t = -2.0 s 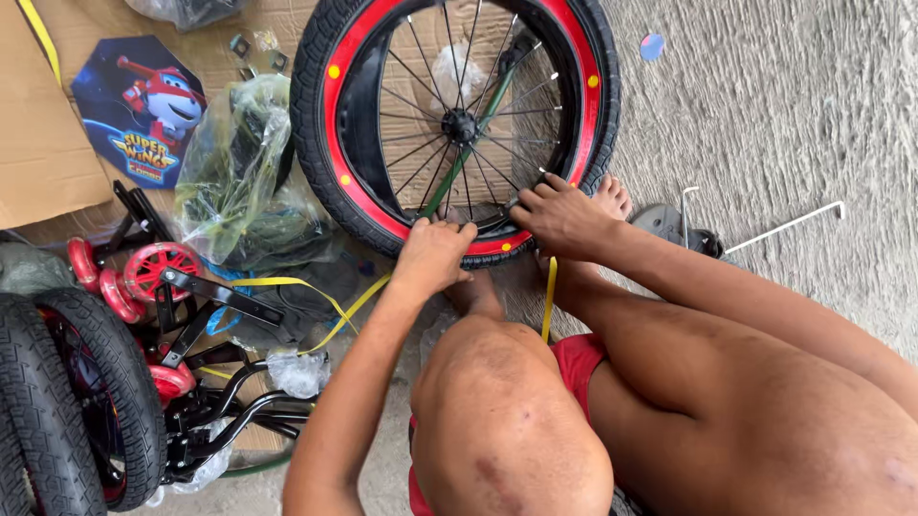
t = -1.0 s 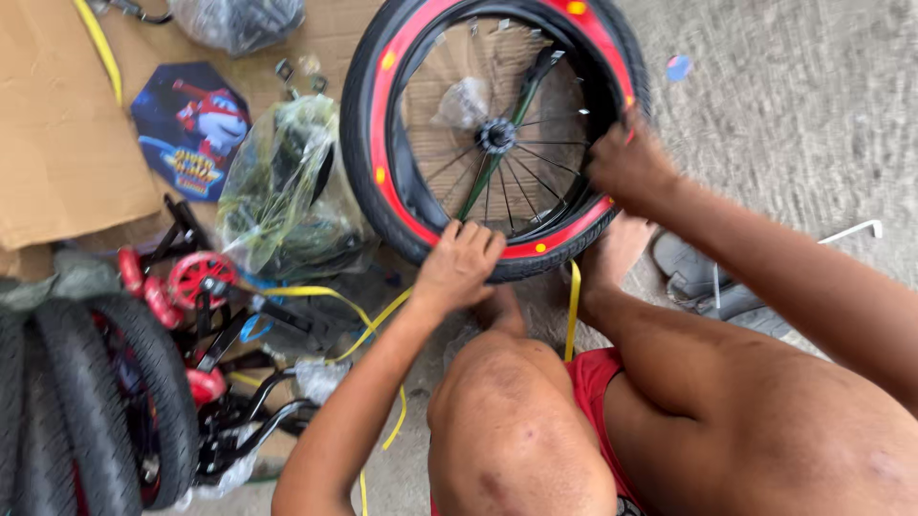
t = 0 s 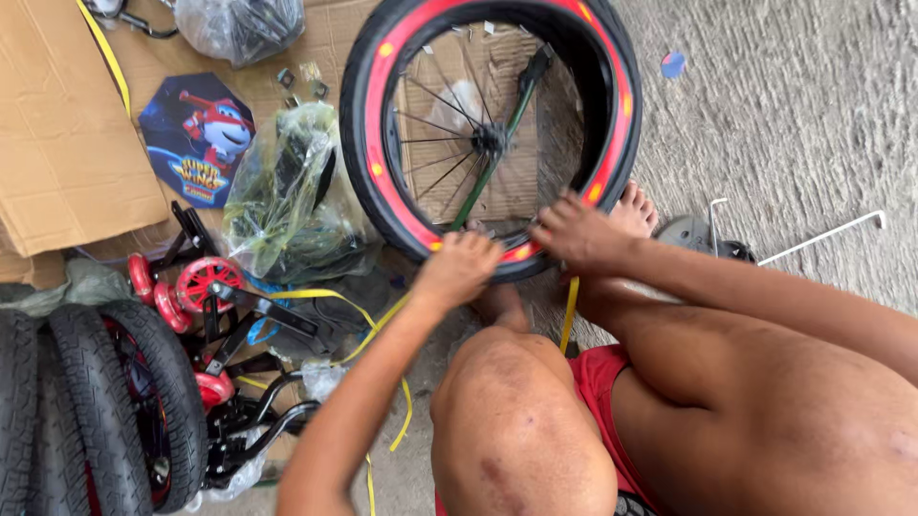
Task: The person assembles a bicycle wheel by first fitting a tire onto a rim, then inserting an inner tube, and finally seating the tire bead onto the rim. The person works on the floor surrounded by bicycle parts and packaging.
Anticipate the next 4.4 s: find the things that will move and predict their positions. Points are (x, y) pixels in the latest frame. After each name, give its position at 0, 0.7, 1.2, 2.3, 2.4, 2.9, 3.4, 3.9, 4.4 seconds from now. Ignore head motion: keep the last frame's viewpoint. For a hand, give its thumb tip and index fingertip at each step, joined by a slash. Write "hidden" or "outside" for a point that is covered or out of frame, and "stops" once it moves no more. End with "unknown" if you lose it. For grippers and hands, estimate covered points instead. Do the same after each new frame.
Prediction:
left hand: (485, 263)/(489, 248) (468, 276)/(477, 237) (466, 252)/(469, 245) (442, 239)/(448, 229) (432, 251)/(444, 233) (422, 234)/(428, 226) (426, 234)/(432, 226) (450, 251)/(461, 237) (430, 239)/(434, 230)
right hand: (558, 265)/(537, 230) (550, 239)/(548, 227) (580, 212)/(569, 203) (603, 178)/(586, 158) (613, 163)/(584, 139) (592, 197)/(588, 184) (580, 230)/(569, 214) (575, 246)/(552, 223) (563, 241)/(555, 231)

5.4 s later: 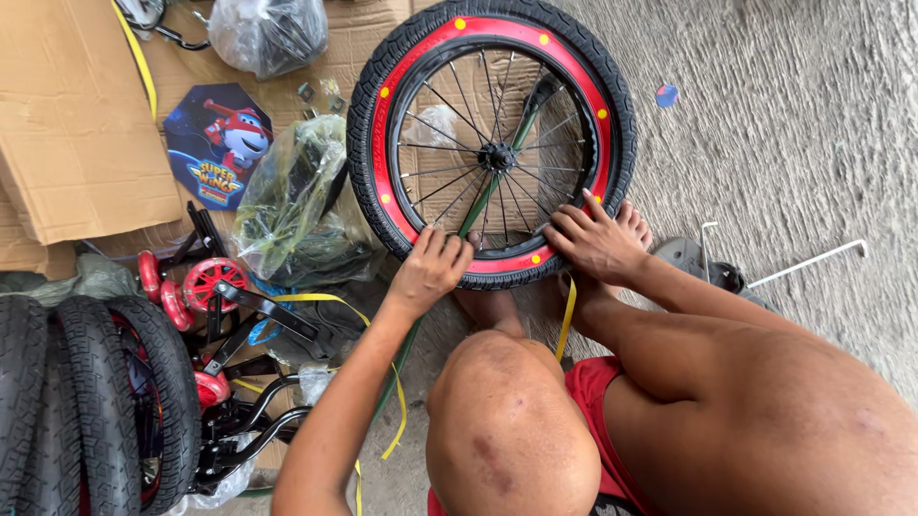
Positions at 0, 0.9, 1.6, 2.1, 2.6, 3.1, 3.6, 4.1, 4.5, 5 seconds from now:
small spoked bicycle wheel with black and red tire: (493, 151) (468, 172) (437, 177) (451, 161) (483, 191) (484, 219) (462, 182) (480, 223) (483, 227) (464, 216)
left hand: (455, 260)/(462, 241) (374, 250)/(382, 189) (401, 262)/(368, 173) (394, 197)/(361, 143) (403, 220)/(410, 171) (461, 302)/(474, 264) (437, 208)/(433, 180) (467, 267)/(448, 239) (481, 312)/(479, 289) (447, 296)/(447, 274)
right hand: (571, 246)/(546, 225) (569, 200)/(521, 82) (522, 221)/(504, 145) (509, 157)/(506, 101) (557, 201)/(529, 135) (562, 324)/(507, 268) (507, 200)/(495, 156) (550, 285)/(499, 220) (587, 308)/(556, 258) (561, 256)/(533, 233)

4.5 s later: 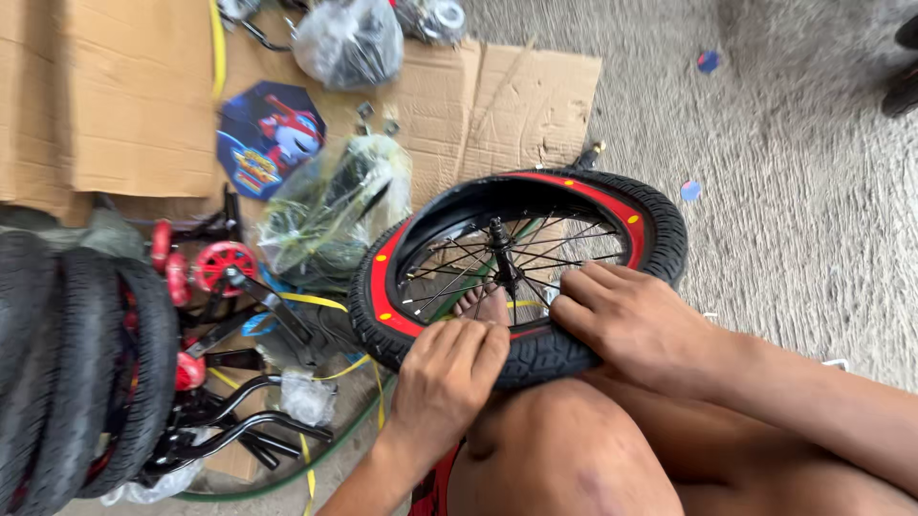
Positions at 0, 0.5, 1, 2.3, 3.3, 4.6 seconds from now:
small spoked bicycle wheel with black and red tire: (511, 272) (495, 259) (495, 269) (448, 219) (435, 256) (379, 265)
left hand: (493, 352)/(497, 329) (463, 329)/(469, 309) (463, 349)/(486, 298) (421, 239)/(432, 188) (384, 312)/(350, 222) (443, 273)/(440, 233)
right hand: (592, 370)/(573, 316) (577, 316)/(556, 289) (585, 372)/(552, 307) (490, 230)/(488, 183) (513, 297)/(518, 223) (480, 274)/(471, 217)

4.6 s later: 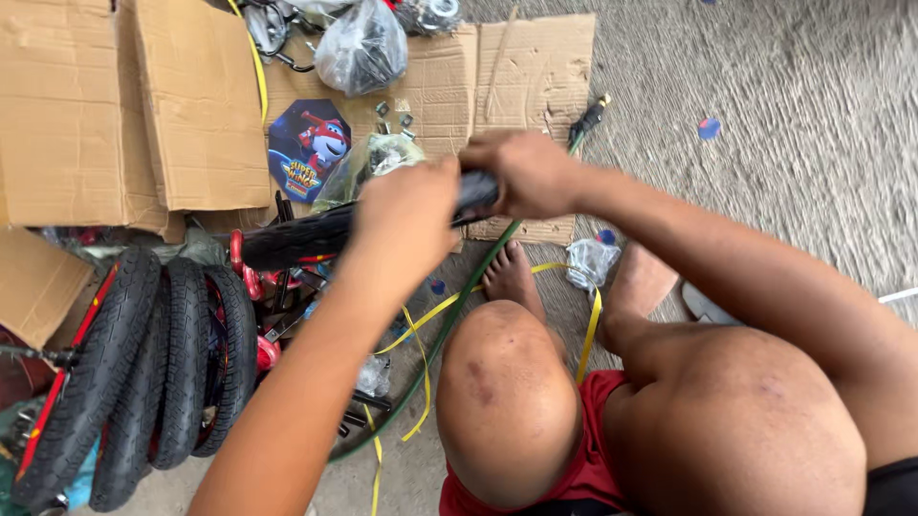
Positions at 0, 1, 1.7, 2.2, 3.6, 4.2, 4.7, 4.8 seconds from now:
small spoked bicycle wheel with black and red tire: (387, 222) (401, 215) (386, 258) (421, 239) (380, 222) (394, 244) (427, 229) (426, 217)
left hand: (443, 223)/(436, 187) (401, 250)/(383, 199) (421, 296)/(422, 290) (392, 291)/(365, 241) (342, 237)/(356, 201) (359, 307)/(355, 264) (431, 269)/(406, 228) (430, 250)/(408, 212)
right hand: (479, 221)/(464, 171) (501, 249)/(455, 188) (495, 279)/(458, 252) (512, 263)/(478, 217) (474, 211)/(436, 183) (493, 227)/(456, 186) (482, 253)/(466, 213) (490, 237)/(474, 199)

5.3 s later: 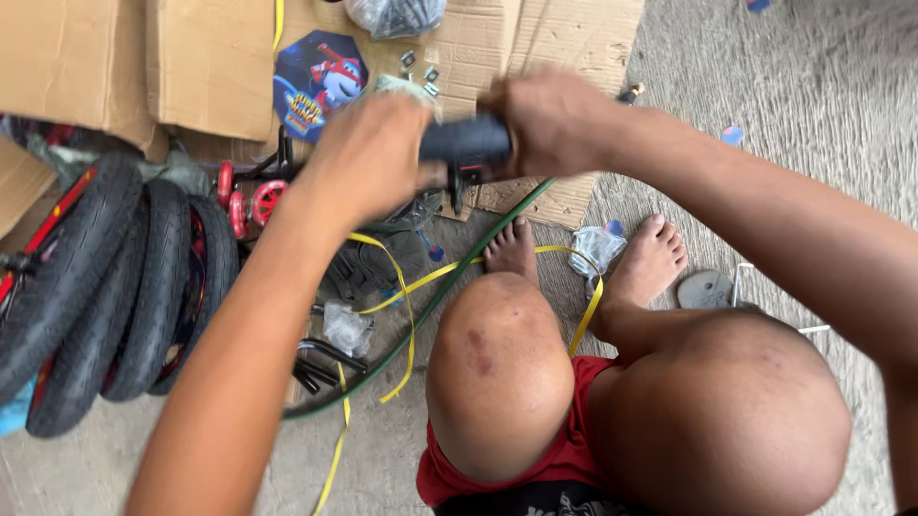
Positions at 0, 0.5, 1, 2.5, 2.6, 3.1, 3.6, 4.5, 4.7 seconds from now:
small spoked bicycle wheel with black and red tire: (456, 151) (450, 155) (445, 143) (447, 119) (446, 134) (462, 179) (460, 157) (438, 111) (435, 99)
left hand: (437, 178)/(415, 136) (433, 189)/(415, 148) (448, 141)/(426, 104) (410, 103)/(424, 67) (399, 142)/(410, 106) (373, 249)/(385, 221) (469, 258)/(467, 197) (410, 111)/(386, 61) (415, 89)/(392, 28)
right hand: (499, 168)/(495, 130) (488, 187)/(489, 148) (491, 141)/(499, 114) (484, 105)/(486, 66) (505, 150)/(496, 96) (562, 213)/(535, 181) (516, 217)/(494, 184) (490, 80)/(482, 39) (484, 59)/(478, 8)

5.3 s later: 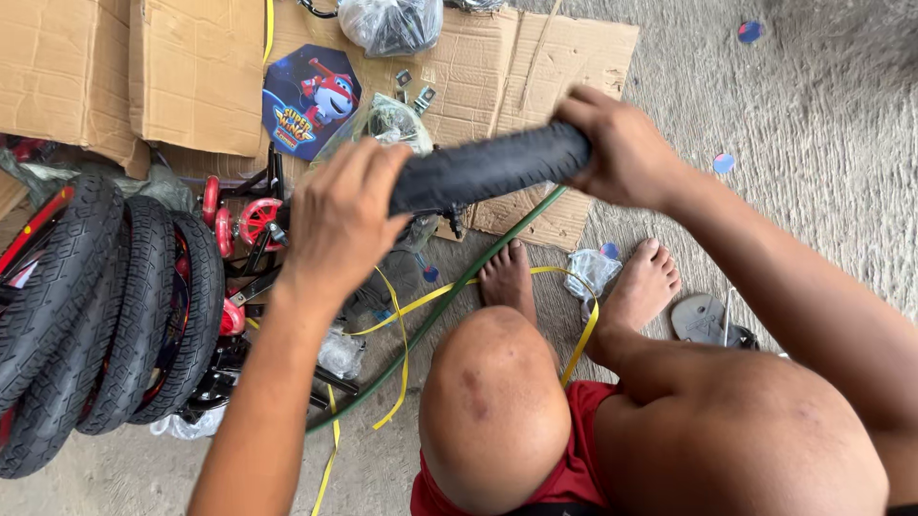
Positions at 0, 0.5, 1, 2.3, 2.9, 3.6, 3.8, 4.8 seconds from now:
small spoked bicycle wheel with black and red tire: (459, 175) (524, 203) (533, 210) (524, 208) (528, 211) (562, 197) (614, 194) (761, 219)
left hand: (406, 215)/(401, 152) (482, 306)/(489, 289) (391, 281)/(423, 267) (385, 176)/(436, 193) (389, 174)/(434, 192) (490, 180)/(507, 193) (622, 143)/(597, 124) (818, 315)/(790, 208)
right hand: (555, 179)/(561, 132) (604, 297)/(583, 284) (677, 230)/(690, 209) (680, 193)/(619, 207) (675, 189)/(614, 204) (653, 230)/(654, 218) (637, 279)/(626, 263) (733, 424)/(713, 394)

